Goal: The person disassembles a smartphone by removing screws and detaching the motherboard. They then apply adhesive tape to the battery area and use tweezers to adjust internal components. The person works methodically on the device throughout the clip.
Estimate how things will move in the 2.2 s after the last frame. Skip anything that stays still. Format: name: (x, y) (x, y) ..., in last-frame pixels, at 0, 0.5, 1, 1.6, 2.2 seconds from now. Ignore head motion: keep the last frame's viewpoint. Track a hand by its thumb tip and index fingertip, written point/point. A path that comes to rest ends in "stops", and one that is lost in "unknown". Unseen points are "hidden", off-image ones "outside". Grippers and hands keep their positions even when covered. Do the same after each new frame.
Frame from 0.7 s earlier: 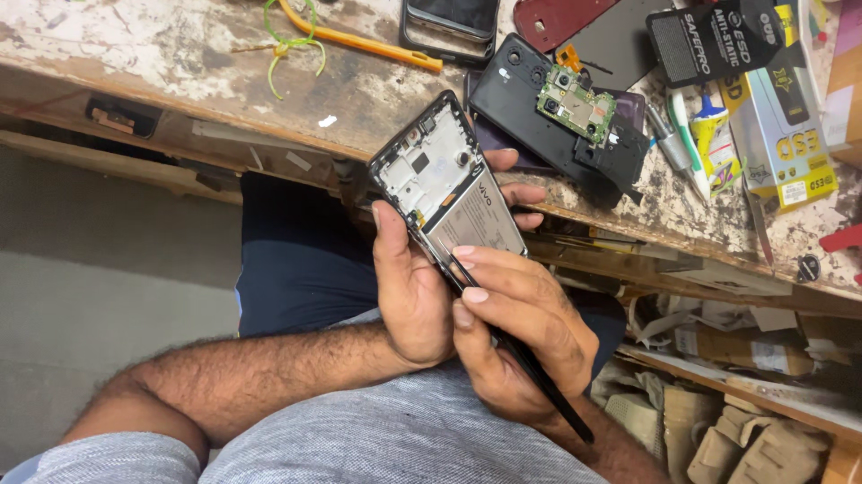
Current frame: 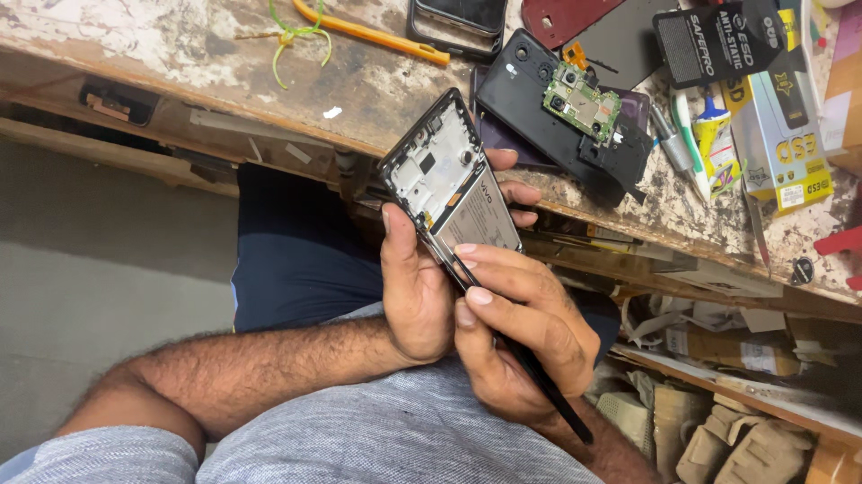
opened smartphone frame with battery: (458, 199) (449, 203) (443, 201) (489, 260) (490, 283)
black tweezers: (508, 340) (507, 342) (500, 336) (642, 270) (633, 231)
left hand: (373, 203)/(492, 163) (367, 222)/(485, 175) (359, 222)/(475, 169) (435, 186)/(545, 210) (453, 236)/(549, 256)
right hand: (455, 296)/(483, 291) (456, 299)/(479, 294) (444, 294)/(462, 290) (616, 208)/(620, 186) (579, 192)/(601, 162)

